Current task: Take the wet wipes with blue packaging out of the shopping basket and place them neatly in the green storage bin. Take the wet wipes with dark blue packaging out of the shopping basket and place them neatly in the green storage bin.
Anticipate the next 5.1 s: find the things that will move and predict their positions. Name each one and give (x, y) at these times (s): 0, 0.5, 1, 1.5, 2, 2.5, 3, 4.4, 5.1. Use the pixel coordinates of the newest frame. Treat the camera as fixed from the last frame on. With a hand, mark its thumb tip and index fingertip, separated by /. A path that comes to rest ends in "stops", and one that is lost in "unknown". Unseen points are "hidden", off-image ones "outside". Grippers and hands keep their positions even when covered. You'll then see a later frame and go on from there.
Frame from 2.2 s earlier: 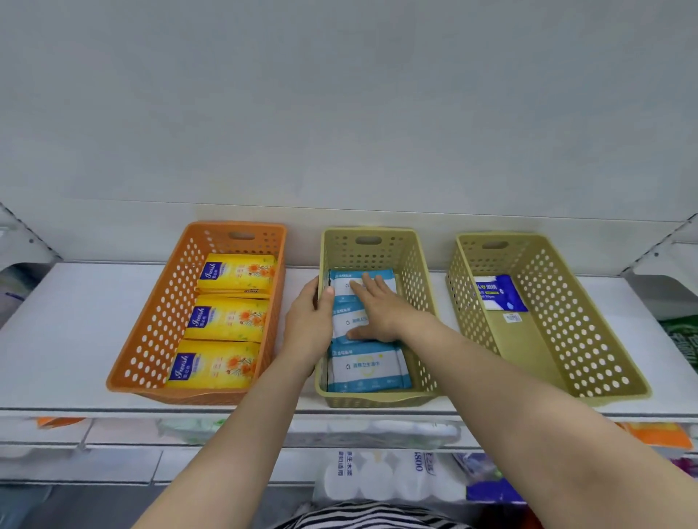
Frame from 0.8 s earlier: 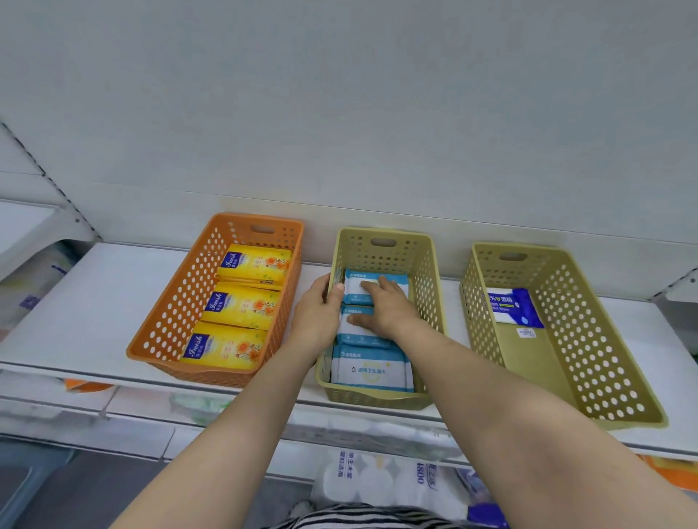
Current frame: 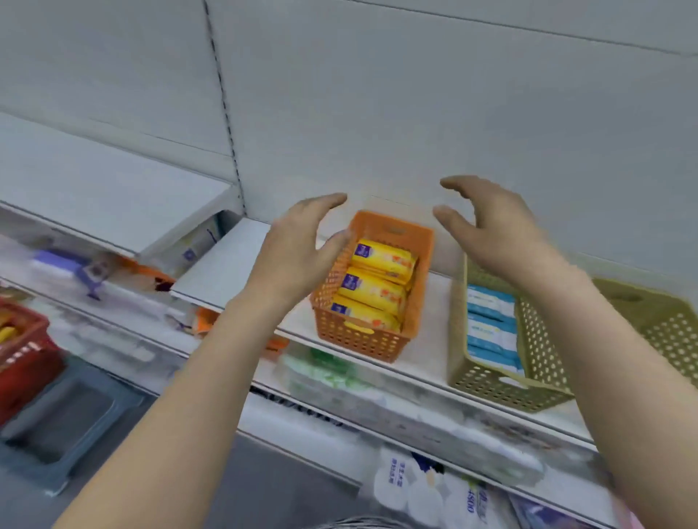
yellow wet wipes pack: hidden hidden hidden outside outside outside outside (72, 273) (357, 243)
yellow wet wipes pack: hidden hidden hidden hidden hidden hidden outside (97, 259) (302, 193)
left hand: (347, 233)/(342, 198) outside outside outside outside outside outside (118, 257)/(129, 243) (297, 191)/(293, 187)
right hand: (439, 207)/(444, 182) (74, 322)/(84, 283) outside outside outside outside outside (123, 279)/(157, 270) (364, 252)/(385, 249)

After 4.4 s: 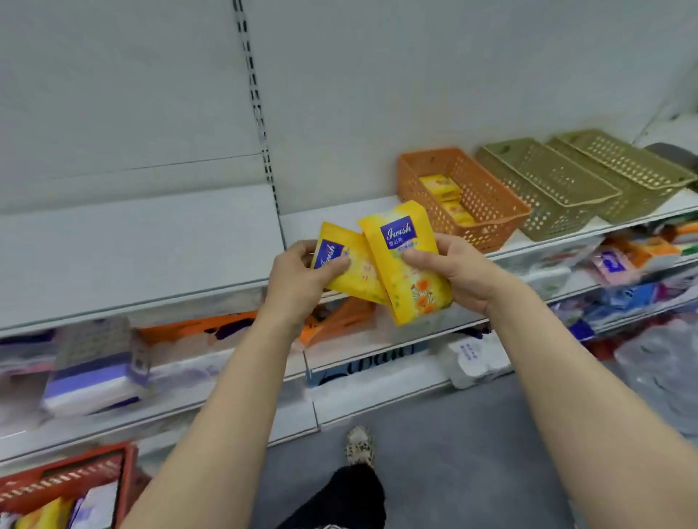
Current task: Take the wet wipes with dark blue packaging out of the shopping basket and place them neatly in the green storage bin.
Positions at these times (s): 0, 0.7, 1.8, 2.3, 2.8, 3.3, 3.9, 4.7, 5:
yellow wet wipes pack: (406, 262) (455, 177) (452, 199) stops
yellow wet wipes pack: (349, 265) (396, 146) (419, 151) (440, 156) (486, 196) (474, 222) stops
left hand: (348, 260)/(335, 247) (380, 150)/(365, 151) (401, 155)/(381, 159) (421, 160)/(404, 164) (438, 177)/(416, 180) (432, 184)/(424, 184) (430, 185)/(422, 183) (441, 180)/(414, 168) (432, 229)/(402, 207)
right hand: (404, 259)/(394, 248) (448, 179)/(449, 172) (442, 197)/(433, 196) (449, 135)/(439, 135) (472, 197)/(471, 195) (464, 231)/(459, 218) (433, 201)/(434, 182) (458, 168)/(448, 156) (488, 167)/(475, 145)

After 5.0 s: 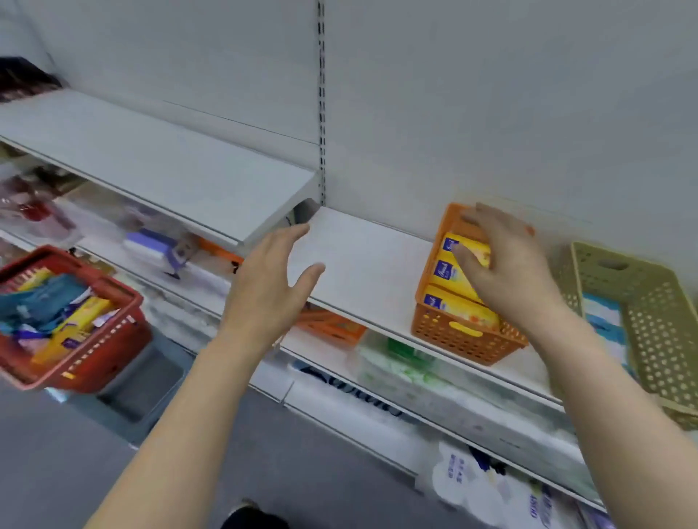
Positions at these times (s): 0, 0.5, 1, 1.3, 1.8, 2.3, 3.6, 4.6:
blue wet wipes pack: hidden hidden hidden hidden hidden (47, 324) (33, 293) (353, 333)
blue wet wipes pack: hidden hidden hidden hidden hidden hidden (30, 253) (300, 290)
blue wet wipes pack: hidden hidden hidden hidden hidden hidden (24, 249) (292, 269)
blue wet wipes pack: hidden hidden hidden hidden hidden hidden (20, 245) (282, 260)
left hand: (317, 266)/(306, 229) (25, 330)/(18, 297) outside outside (15, 289)/(24, 288) (9, 305)/(31, 298) (13, 265)/(30, 256) (291, 309)/(314, 288)
right hand: (459, 249)/(463, 217) (140, 301)/(147, 264) (14, 253)/(24, 229) (30, 259)/(46, 251) (30, 283)/(58, 292) (39, 303)/(63, 307) (14, 276)/(35, 273) (327, 332)/(357, 338)

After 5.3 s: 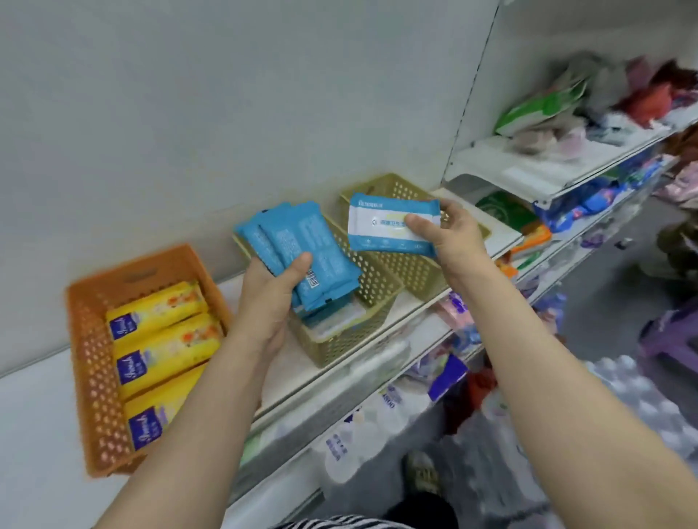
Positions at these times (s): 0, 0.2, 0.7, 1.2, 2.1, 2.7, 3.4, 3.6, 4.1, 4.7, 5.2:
blue wet wipes pack: (393, 224) (437, 183) (407, 156) (305, 221) (347, 174) stops
blue wet wipes pack: (314, 253) (354, 207) (310, 188) (229, 220) (277, 217) (279, 200) (311, 257) (310, 278) (310, 283) (332, 253) (332, 253)
blue wet wipes pack: (281, 238) (319, 202) (253, 206) (176, 237) (216, 227) (241, 222) (211, 250) (210, 251) (221, 242) (276, 228) (290, 209)
blue wet wipes pack: (261, 240) (296, 211) (227, 222) (154, 255) (248, 265) (272, 245) (243, 243) (246, 244) (257, 239) (299, 267) (267, 248)
left hand: (307, 259)/(298, 241) (340, 216)/(327, 206) (278, 210)/(248, 211) (213, 242)/(187, 235) (240, 227)/(227, 225) (267, 219)/(245, 212) (226, 241)/(202, 244) (227, 244)/(202, 245) (238, 238)/(215, 239) (275, 231)/(257, 229) (264, 235)/(244, 233)
right hand: (406, 221)/(421, 205) (435, 186)/(446, 173) (343, 202)/(347, 189) (282, 243)/(288, 225) (261, 215)/(262, 210) (272, 209)/(265, 200) (299, 253)/(290, 248) (298, 275)/(290, 266) (300, 284)/(286, 273) (274, 220)/(272, 213) (279, 201)/(275, 199)

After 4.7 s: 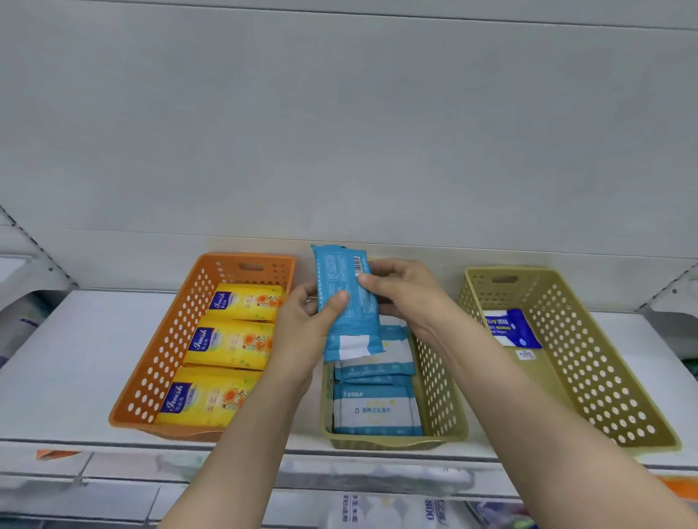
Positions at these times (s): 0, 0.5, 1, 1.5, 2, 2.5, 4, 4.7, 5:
blue wet wipes pack: (347, 292) (374, 277) (349, 306) (359, 273) (359, 293) (376, 391) (373, 409) stops
blue wet wipes pack: (352, 340) (331, 306) (314, 274) (318, 291) (305, 275) (302, 287) (379, 292) (364, 310) (372, 313)
left hand: (345, 293)/(334, 281) (334, 293)/(319, 281) (336, 277)/(322, 269) (336, 287)/(320, 273) (321, 286)/(309, 270) (303, 280)/(294, 271) (338, 302)/(325, 291) (337, 309)/(344, 299) (337, 309)/(341, 299)
right hand: (356, 279)/(362, 269) (369, 263)/(373, 256) (362, 283)/(357, 280) (366, 278)/(371, 271) (371, 278)/(376, 266) (375, 373)/(381, 354) (381, 286)/(400, 268) (355, 310)/(367, 301) (363, 354)/(384, 325)

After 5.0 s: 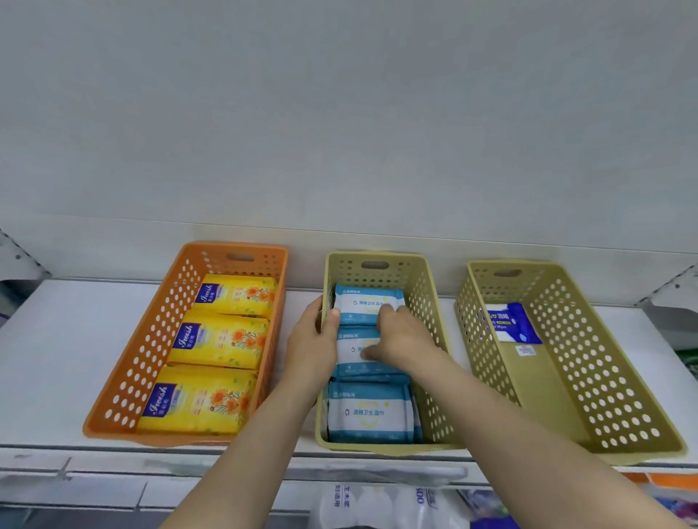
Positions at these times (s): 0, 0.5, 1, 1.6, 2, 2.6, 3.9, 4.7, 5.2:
left hand: (334, 305)/(337, 294) (333, 307)/(336, 293) (321, 292)/(287, 259) outside outside outside outside outside outside
right hand: (360, 351)/(382, 320) (341, 334)/(356, 288) (358, 290)/(366, 277) outside outside outside outside outside outside

